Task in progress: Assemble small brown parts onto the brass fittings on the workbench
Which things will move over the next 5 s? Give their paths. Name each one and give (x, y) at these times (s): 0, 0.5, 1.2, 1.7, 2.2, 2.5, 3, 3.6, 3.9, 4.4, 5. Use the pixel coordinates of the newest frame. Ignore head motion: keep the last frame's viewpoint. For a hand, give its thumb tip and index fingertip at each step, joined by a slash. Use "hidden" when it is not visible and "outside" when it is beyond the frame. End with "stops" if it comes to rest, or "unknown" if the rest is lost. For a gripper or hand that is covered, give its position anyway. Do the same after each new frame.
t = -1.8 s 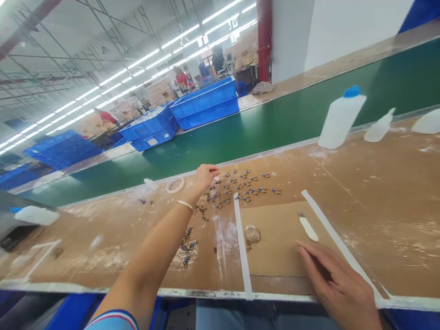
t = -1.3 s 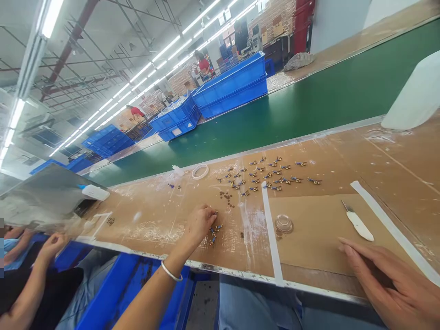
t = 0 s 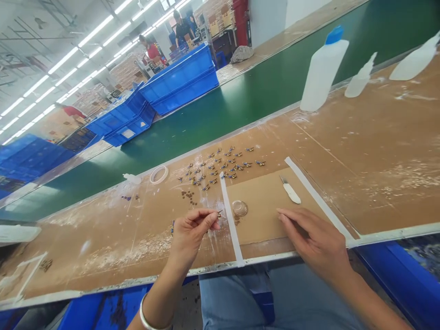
small brass fitting with dark stem: (219, 215) (226, 205) (224, 203) (237, 201) (238, 200) (237, 200) (203, 230) (202, 229) (203, 225) (202, 224) (207, 224)
left hand: (218, 214)/(218, 215) (226, 202)/(223, 204) (224, 202)/(219, 205) (232, 204)/(234, 207) (233, 204)/(234, 205) (232, 205)/(233, 206) (199, 235)/(198, 233) (200, 230)/(199, 229) (202, 224)/(200, 225) (201, 225)/(200, 225) (203, 224)/(205, 226)
right hand: (284, 218)/(277, 212) (287, 216)/(281, 209) (288, 217)/(281, 210) (290, 215)/(283, 209) (292, 215)/(284, 209) (292, 214)/(286, 208) (287, 217)/(281, 210) stops

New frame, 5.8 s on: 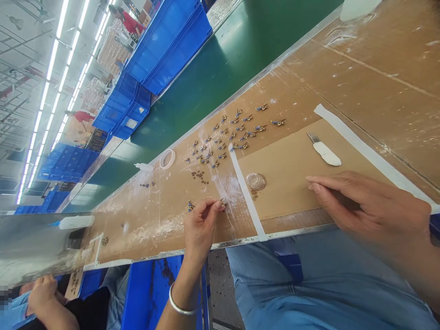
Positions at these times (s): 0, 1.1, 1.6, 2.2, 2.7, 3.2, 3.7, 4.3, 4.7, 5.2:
small brass fitting with dark stem: (223, 202) (225, 202) (225, 202) (251, 243) (260, 252) (197, 163) (188, 139) hidden hidden hidden
left hand: (219, 202)/(221, 203) (221, 204)/(224, 206) (222, 204)/(225, 206) (246, 242)/(245, 241) (255, 253)/(258, 254) (196, 168)/(198, 171) (188, 138)/(188, 141) (190, 207)/(191, 210) (190, 201)/(192, 198) (191, 198)/(191, 190)
right hand: (316, 184)/(311, 179) (316, 185)/(311, 178) (317, 186)/(308, 178) (271, 249)/(261, 246) (275, 260)/(267, 261) (316, 196)/(299, 186) (320, 180)/(310, 170) (316, 181)/(310, 176) (315, 181)/(310, 173) (315, 180)/(307, 173)

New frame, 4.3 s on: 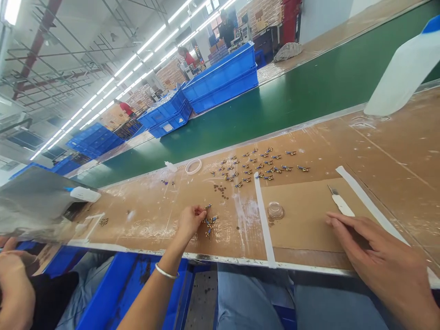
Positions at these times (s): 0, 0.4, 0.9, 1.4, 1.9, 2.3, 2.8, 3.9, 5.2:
small brass fitting with dark stem: (208, 208) (210, 203) (218, 208) (248, 204) (260, 203) (272, 200) (277, 199) (239, 223) (241, 223)
left hand: (206, 212)/(205, 215) (207, 208)/(209, 205) (219, 202)/(218, 196) (249, 203)/(242, 199) (264, 203)/(255, 205) (272, 203)/(268, 203) (274, 202)/(273, 204) (241, 223)/(236, 223) (241, 223)/(239, 227)
right hand: (336, 221)/(331, 216) (336, 221)/(331, 214) (336, 220)/(328, 213) (339, 218)/(330, 211) (341, 220)/(334, 210) (342, 219)/(335, 210) (347, 217)/(337, 209) (344, 220)/(332, 211) (344, 220)/(337, 211)

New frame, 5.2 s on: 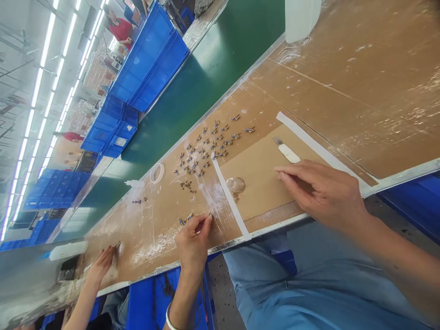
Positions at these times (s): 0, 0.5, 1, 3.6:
small brass fitting with dark stem: (212, 215) (211, 225) (232, 255) hidden
left hand: (211, 217)/(212, 220) (210, 227)/(209, 227) (230, 258)/(228, 256) outside
right hand: (286, 176)/(277, 171) (288, 198)/(277, 191) (244, 259)/(236, 258) outside

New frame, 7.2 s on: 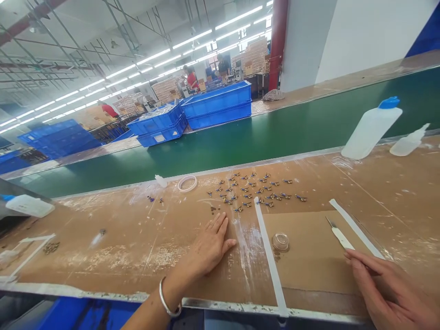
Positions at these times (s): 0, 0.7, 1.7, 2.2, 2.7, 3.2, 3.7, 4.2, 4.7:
bunch of small brown discs: (219, 216) (234, 254) (235, 251) stops
left hand: (236, 243)/(231, 220) (221, 272)/(231, 258) (226, 253)/(230, 257) (228, 255)/(232, 257) (232, 255)/(234, 261) (235, 253)/(238, 258) (241, 253)/(242, 262) (230, 252)/(232, 257) (231, 252)/(232, 259)

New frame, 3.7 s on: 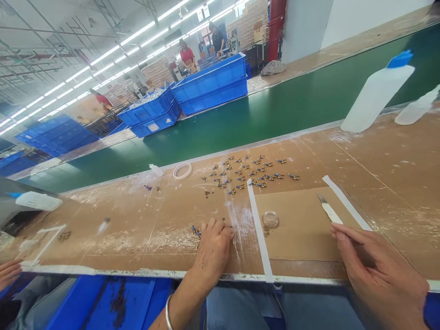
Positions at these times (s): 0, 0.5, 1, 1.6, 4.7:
left hand: (231, 232)/(233, 239) (222, 231)/(224, 235) (222, 231)/(224, 237) (222, 218)/(223, 224) (222, 249)/(230, 243)

